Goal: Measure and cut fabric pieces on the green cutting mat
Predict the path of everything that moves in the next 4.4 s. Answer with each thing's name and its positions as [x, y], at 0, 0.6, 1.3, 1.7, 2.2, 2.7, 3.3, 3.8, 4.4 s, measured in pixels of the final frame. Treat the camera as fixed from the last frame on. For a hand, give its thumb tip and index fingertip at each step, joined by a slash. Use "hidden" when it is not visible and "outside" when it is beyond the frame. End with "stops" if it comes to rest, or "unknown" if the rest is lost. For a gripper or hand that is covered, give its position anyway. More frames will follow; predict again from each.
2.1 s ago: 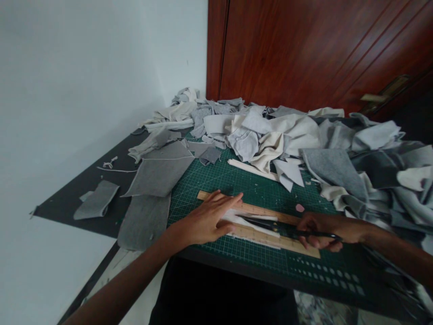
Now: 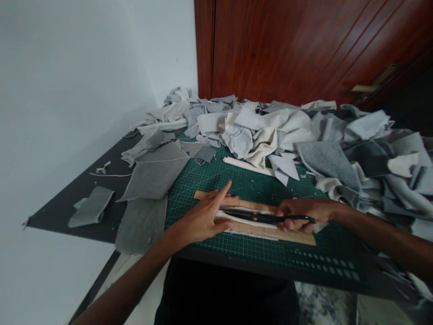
black scissors: [268, 218] [264, 218] [264, 218] [277, 221] [276, 220] [276, 221] [273, 220] [258, 218] [252, 217]
narrow white fabric strip: [246, 222] [244, 222] [245, 221] [245, 222] [246, 221] [241, 220] [240, 221] [238, 221] [236, 221]
left hand: [235, 226]/[232, 181] [236, 226]/[232, 181] [236, 226]/[231, 181] [235, 225]/[233, 182] [229, 216]/[238, 202] [225, 220]/[231, 195] [225, 221]/[221, 183] [226, 224]/[221, 183] [226, 223]/[223, 187]
right hand: [282, 233]/[286, 230] [279, 235]/[285, 234] [279, 236]/[284, 237] [295, 242]/[299, 243] [289, 244]/[293, 245] [289, 244]/[293, 246] [286, 239]/[292, 241] [272, 236]/[279, 237] [268, 227]/[273, 234]

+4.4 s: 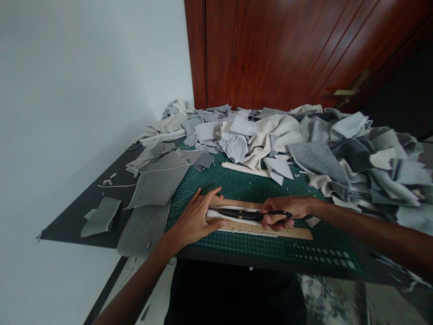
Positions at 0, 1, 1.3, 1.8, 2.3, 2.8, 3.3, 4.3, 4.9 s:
black scissors: [250, 215] [251, 215] [250, 215] [295, 201] [272, 174] stops
wooden ruler: [256, 227] [256, 227] [256, 227] [256, 227] [256, 227] [254, 226] [253, 226] [260, 195] outside
narrow white fabric strip: [237, 220] [238, 221] [238, 221] [241, 219] [241, 219] [243, 219] [244, 224] [259, 195] outside
left hand: [228, 223]/[222, 190] [226, 224]/[222, 191] [226, 223]/[222, 191] [223, 220]/[224, 194] [220, 214]/[226, 202] [223, 223]/[225, 214] [216, 212]/[217, 203] [190, 194]/[199, 188] [194, 186]/[214, 201]
right hand: [265, 222]/[272, 231] [262, 229]/[269, 231] [262, 229]/[268, 230] [301, 217]/[305, 216] [289, 187]/[281, 181] [286, 219]/[281, 209] [290, 228]/[291, 231] [304, 224]/[298, 216] [373, 197]/[342, 201]

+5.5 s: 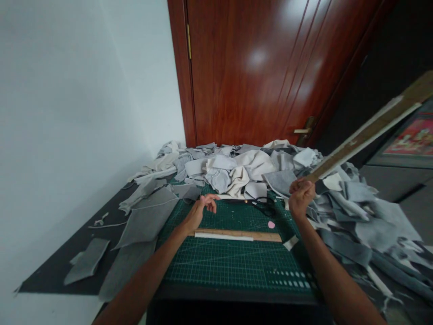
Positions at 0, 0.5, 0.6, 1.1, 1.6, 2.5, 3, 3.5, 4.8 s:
wooden ruler: [369, 132] [314, 134] [328, 135] [265, 178] stops
wooden ruler: [235, 234] [235, 234] [235, 234] [235, 234] [228, 235] [331, 137] [300, 142] [304, 148] [228, 223]
narrow white fabric strip: [224, 237] [224, 237] [224, 237] [224, 237] [228, 230] [318, 139] [326, 139] hidden hidden
left hand: [204, 196]/[220, 202] [209, 199]/[222, 196] [210, 200]/[223, 197] [211, 199]/[221, 196] [210, 199]/[219, 193] [192, 189]/[203, 189] [197, 191]/[207, 192] [203, 194]/[211, 196] [192, 193]/[197, 188]
right hand: [304, 181]/[286, 182] [301, 179]/[290, 184] [307, 180]/[295, 183] [271, 193]/[273, 185] [268, 236]/[268, 238] [309, 191]/[296, 198] [300, 172]/[292, 180] [300, 181]/[289, 183] [250, 209]/[253, 217]

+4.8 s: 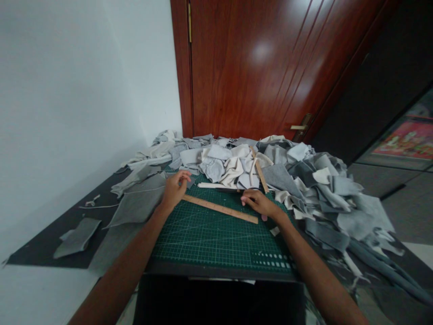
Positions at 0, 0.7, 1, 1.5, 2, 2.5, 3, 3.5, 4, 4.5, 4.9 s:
wooden ruler: [220, 209] [220, 209] [220, 209] [220, 209] [220, 209] [220, 209] [212, 204] [224, 201] [228, 197] [227, 191] [230, 193]
curled white fabric piece: [219, 186] [214, 186] [213, 183] [228, 207] [213, 204] [207, 196] [194, 203] [193, 218] [194, 217] [212, 192] [214, 194]
left hand: [185, 179]/[191, 175] [200, 191]/[205, 186] [205, 184]/[206, 185] [206, 184]/[214, 192] [213, 187]/[212, 189] [207, 184]/[202, 182] [191, 194]/[180, 180] [189, 204]/[176, 189] [188, 223]/[192, 218] [222, 211]/[225, 203] [218, 208]/[227, 201]
right hand: [241, 197]/[244, 206] [225, 186]/[223, 184] [227, 188]/[222, 183] [226, 189]/[221, 189] [210, 201]/[208, 195] [213, 197]/[211, 196] [216, 212]/[214, 207] [221, 205]/[221, 202] [226, 200]/[224, 197] [223, 194]/[220, 194] [228, 196]/[226, 194]

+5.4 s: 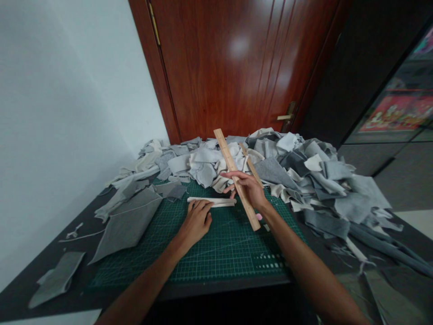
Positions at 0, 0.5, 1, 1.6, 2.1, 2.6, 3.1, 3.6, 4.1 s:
wooden ruler: [237, 180] [253, 157] [232, 170] [218, 202] [218, 204] [216, 204] [216, 210] [213, 217] [210, 211]
curled white fabric piece: [212, 202] [217, 212] [218, 206] [205, 202] [206, 202] [204, 201] [207, 210] [206, 220] [202, 221]
left hand: [208, 213]/[217, 205] [213, 215]/[217, 216] [213, 215]/[221, 211] [213, 217]/[222, 208] [214, 213]/[221, 210] [214, 212]/[217, 211] [211, 218]/[216, 218] [200, 230]/[210, 229] [200, 235]/[211, 237]
right hand: [237, 181]/[221, 173] [244, 167]/[233, 172] [237, 176]/[235, 178] [219, 202]/[215, 204] [219, 204]/[214, 204] [216, 205]/[213, 207] [221, 207]/[217, 211] [217, 217]/[214, 218] [214, 211]/[212, 213]

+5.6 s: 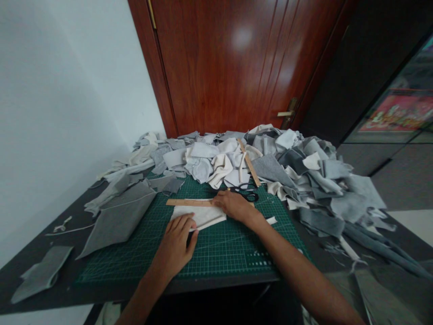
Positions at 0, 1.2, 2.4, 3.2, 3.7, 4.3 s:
wooden ruler: [250, 165] [250, 165] [262, 151] [214, 208] [209, 209] [198, 217]
left hand: [196, 230]/[197, 230] [200, 208]/[200, 210] [194, 206]/[203, 203] [191, 204]/[201, 197] [196, 209]/[204, 206] [192, 212]/[206, 209]
right hand: [218, 203]/[213, 206] [211, 201]/[206, 201] [273, 168]/[269, 168] [241, 207]/[236, 203] [225, 208]/[215, 205] [206, 216]/[202, 216]

